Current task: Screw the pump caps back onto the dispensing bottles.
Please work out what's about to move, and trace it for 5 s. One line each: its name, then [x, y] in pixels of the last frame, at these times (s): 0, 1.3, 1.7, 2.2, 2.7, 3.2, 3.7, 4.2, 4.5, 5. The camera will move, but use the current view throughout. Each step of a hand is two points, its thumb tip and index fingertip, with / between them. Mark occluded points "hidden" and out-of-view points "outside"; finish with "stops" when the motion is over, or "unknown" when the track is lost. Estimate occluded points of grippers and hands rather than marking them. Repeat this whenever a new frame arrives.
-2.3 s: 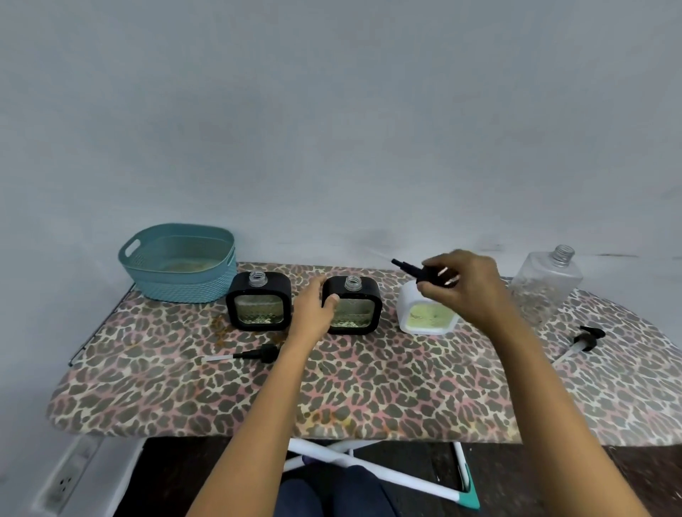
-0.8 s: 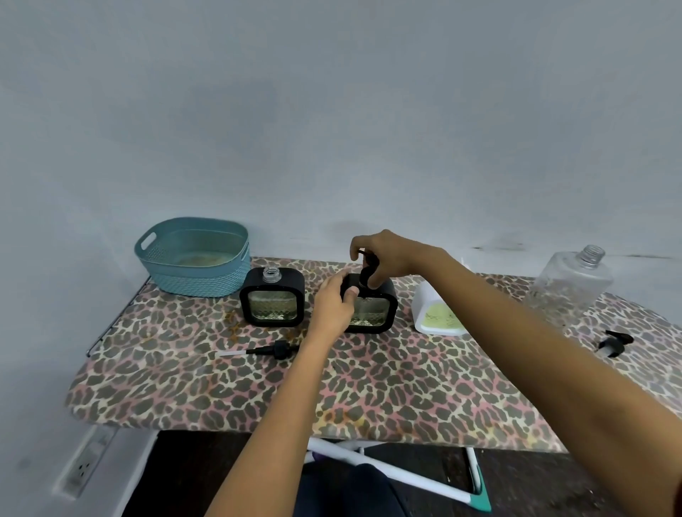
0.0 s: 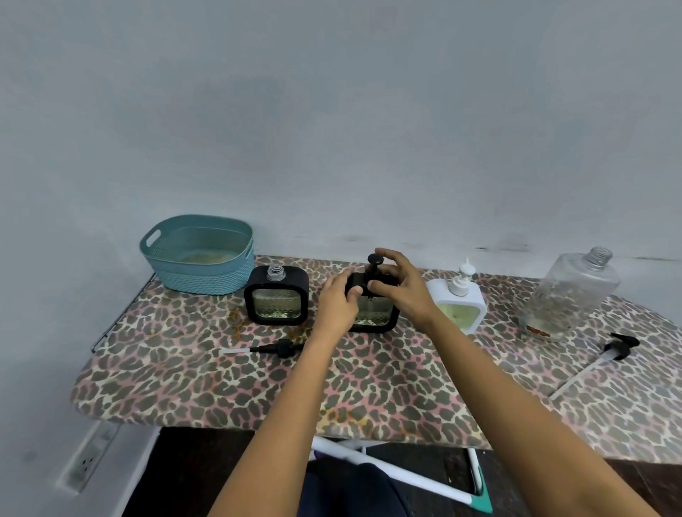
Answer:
black square dispenser bottle: [373, 304] [365, 305] [366, 305] [360, 304] [366, 304] [366, 305] [363, 305] [354, 304] stops
short black pump cap: [281, 349] [281, 349] [281, 349] [281, 349] [281, 349] [281, 349] [281, 349] [281, 349] [282, 348] [314, 288]
left hand: [357, 284]/[350, 263] [357, 284]/[354, 266] [359, 285]/[355, 265] [356, 285]/[355, 265] [361, 285]/[355, 266] [358, 286]/[355, 267] [358, 286]/[354, 268] [306, 259]/[297, 235] [255, 273]/[245, 251] [211, 252]/[206, 232]
right hand: [370, 284]/[376, 254] [363, 279]/[370, 271] [371, 282]/[364, 269] [370, 278]/[380, 268] [373, 280]/[364, 269] [372, 279]/[375, 268] [372, 277]/[377, 271] [331, 316]/[332, 307] [287, 347]/[284, 324] [315, 294]/[315, 285]

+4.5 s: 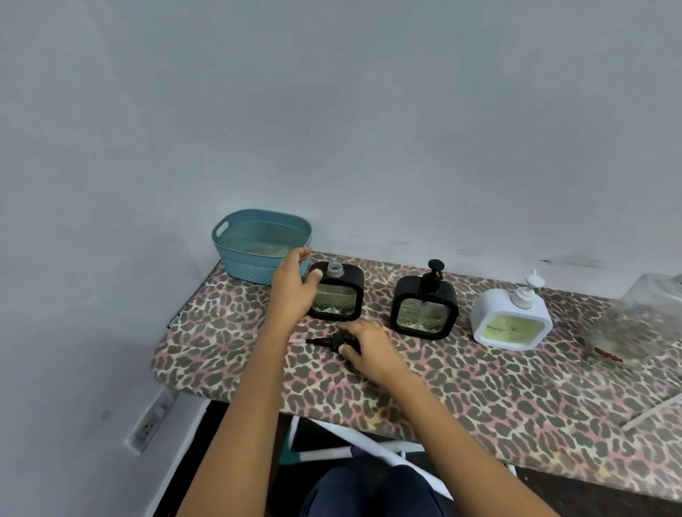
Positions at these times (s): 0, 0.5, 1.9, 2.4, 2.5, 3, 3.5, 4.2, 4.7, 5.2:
short black pump cap: [339, 342] [385, 286] [330, 255] stops
left hand: [318, 269]/[309, 247] [282, 245]/[277, 226] [335, 277]/[324, 255] stops
right hand: [340, 343]/[338, 320] [379, 293]/[379, 285] [343, 266]/[326, 258] [323, 263]/[339, 243] [346, 273]/[329, 241] [339, 278]/[330, 248] [342, 275]/[335, 245] [339, 273]/[331, 249] [333, 271]/[325, 259] [331, 273]/[325, 260]

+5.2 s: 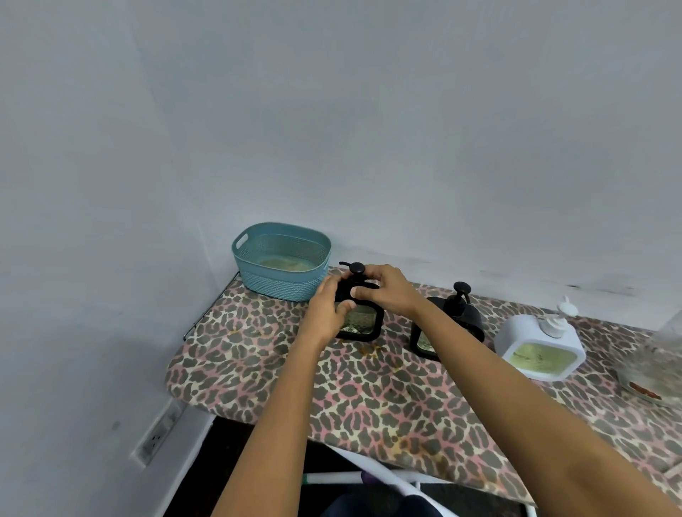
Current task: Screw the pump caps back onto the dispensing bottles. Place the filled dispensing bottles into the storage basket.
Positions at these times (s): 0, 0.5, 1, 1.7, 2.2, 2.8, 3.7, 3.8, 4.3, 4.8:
black square dispenser bottle: [359, 313] [357, 314] [356, 313] [351, 311] [338, 236] [264, 230] [272, 249] [271, 248] [267, 246] [257, 245]
short black pump cap: [356, 276] [356, 274] [356, 274] [357, 274] [325, 196] [256, 196] [260, 223] stops
left hand: [352, 297]/[345, 270] [350, 297]/[344, 272] [348, 299]/[344, 274] [354, 304]/[342, 274] [339, 228]/[312, 219] [275, 223]/[243, 223] [263, 251]/[253, 240] [263, 250]/[252, 241] [273, 247]/[239, 233] [362, 249]/[339, 226]
right hand: [352, 291]/[345, 277] [346, 287]/[347, 278] [351, 284]/[350, 281] [350, 287]/[351, 277] [372, 247]/[391, 226] [320, 292]/[331, 267] [311, 307]/[322, 281] [309, 308]/[321, 283] [313, 314]/[321, 290] [353, 330]/[359, 312]

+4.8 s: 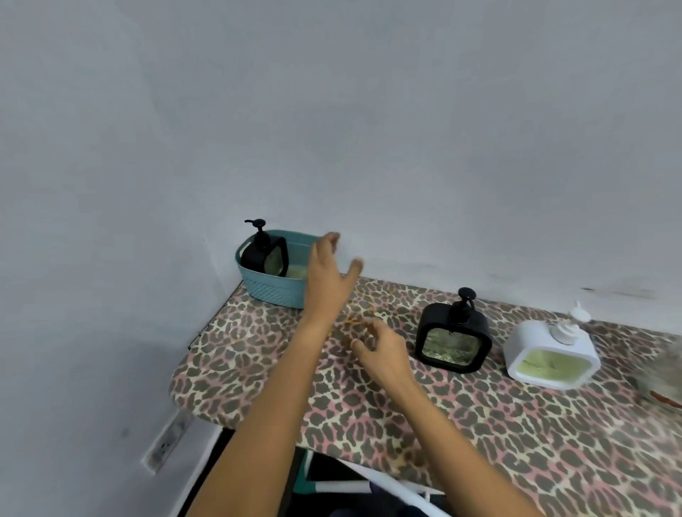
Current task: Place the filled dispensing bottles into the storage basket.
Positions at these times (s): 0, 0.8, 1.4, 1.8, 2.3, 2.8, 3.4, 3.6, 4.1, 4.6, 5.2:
black square dispenser bottle: [453, 338] [447, 313] [293, 235] [284, 251] stops
short black pump cap: [464, 303] [452, 280] [289, 197] [280, 220] [285, 232] [278, 237] stops
white square dispenser bottle: [551, 354] [551, 354] [551, 354] [551, 354] [551, 354] [551, 354] [551, 354] [551, 354] [551, 354] [440, 273] [312, 238]
left hand: [361, 256]/[338, 234] [439, 315]/[432, 285] [294, 231]/[275, 220] [290, 247]/[265, 240] [288, 262]/[262, 246] [289, 259]/[256, 246] [458, 306]/[437, 275] [508, 355]/[488, 304] [532, 362]/[529, 326] [440, 279]/[417, 255] [315, 240]/[289, 226]
right hand: [355, 338]/[360, 320] [420, 354]/[414, 358] [371, 337]/[365, 336] [362, 341]/[357, 342] [362, 344]/[356, 345] [364, 341]/[359, 342] [446, 355]/[441, 353] [487, 366]/[482, 371] [553, 375]/[544, 375] [482, 338]/[476, 339] [393, 324]/[387, 326]

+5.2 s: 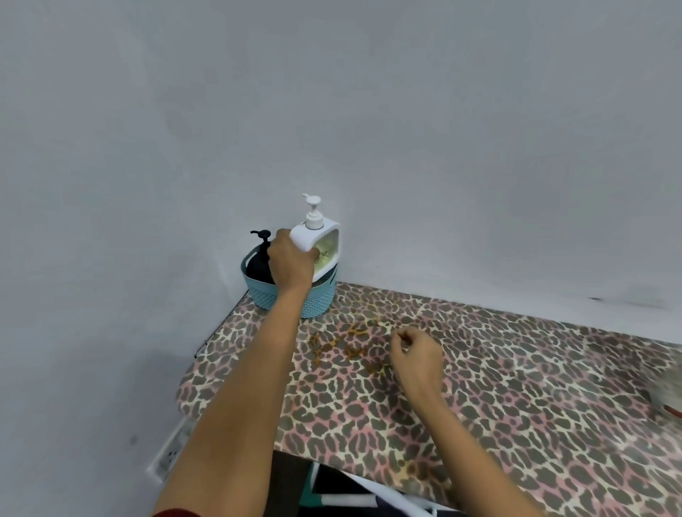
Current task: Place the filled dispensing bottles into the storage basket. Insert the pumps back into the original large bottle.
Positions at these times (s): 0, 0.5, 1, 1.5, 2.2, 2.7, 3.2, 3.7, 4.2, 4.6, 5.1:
white square dispenser bottle: [317, 248] [315, 260] [316, 267] [316, 268] [310, 271] stops
large clear plastic bottle: [668, 390] [668, 390] [668, 390] [668, 390] [668, 390] [668, 390] [668, 390] [668, 390] outside [601, 331] [540, 332]
left hand: [319, 250]/[294, 236] [318, 267]/[293, 259] [324, 274]/[294, 270] [315, 273]/[295, 274] [348, 278]/[326, 274] [508, 358]/[489, 338] [659, 406]/[613, 358] outside/[666, 324] outside [660, 348]/[622, 305] [583, 343]/[553, 302]
right hand: [396, 333]/[391, 335] [390, 331]/[385, 332] [391, 333]/[386, 333] [384, 333]/[379, 335] [403, 336]/[397, 338] [528, 372]/[521, 365] outside outside outside outside outside

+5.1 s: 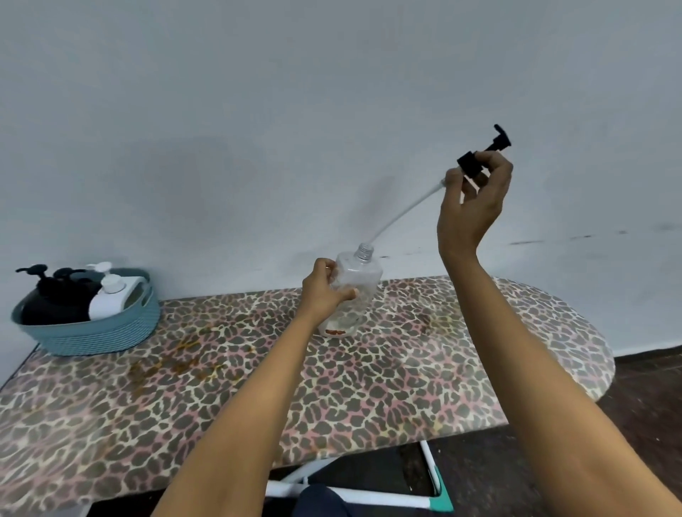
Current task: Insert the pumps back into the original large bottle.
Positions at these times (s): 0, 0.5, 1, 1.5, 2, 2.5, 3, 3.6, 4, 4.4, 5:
large clear plastic bottle: [352, 293] [362, 295] [363, 304] [361, 305] [362, 306] [363, 307] [364, 309] [364, 309] [362, 309] [365, 307] [401, 272]
black pump with long tube: [472, 163] [380, 224] [367, 250] [362, 254] [361, 256] [365, 258] [363, 260] [365, 258] [360, 258] [366, 256] [409, 222]
left hand: [357, 291]/[336, 266] [365, 294]/[343, 271] [365, 301]/[344, 279] [362, 305]/[340, 282] [360, 307]/[343, 282] [362, 308]/[345, 282] [361, 308]/[344, 283] [361, 307]/[344, 281] [359, 306]/[343, 285] [364, 301]/[346, 288] [396, 296]/[357, 266]
right hand: [459, 172]/[476, 159] [373, 239]/[388, 225] [368, 259]/[362, 233] [360, 271]/[357, 258] [362, 269]/[357, 262] [350, 286]/[357, 254] [361, 274]/[354, 257] [351, 277]/[372, 260] [354, 272]/[352, 262] [352, 264]/[357, 257] [400, 232]/[411, 218]

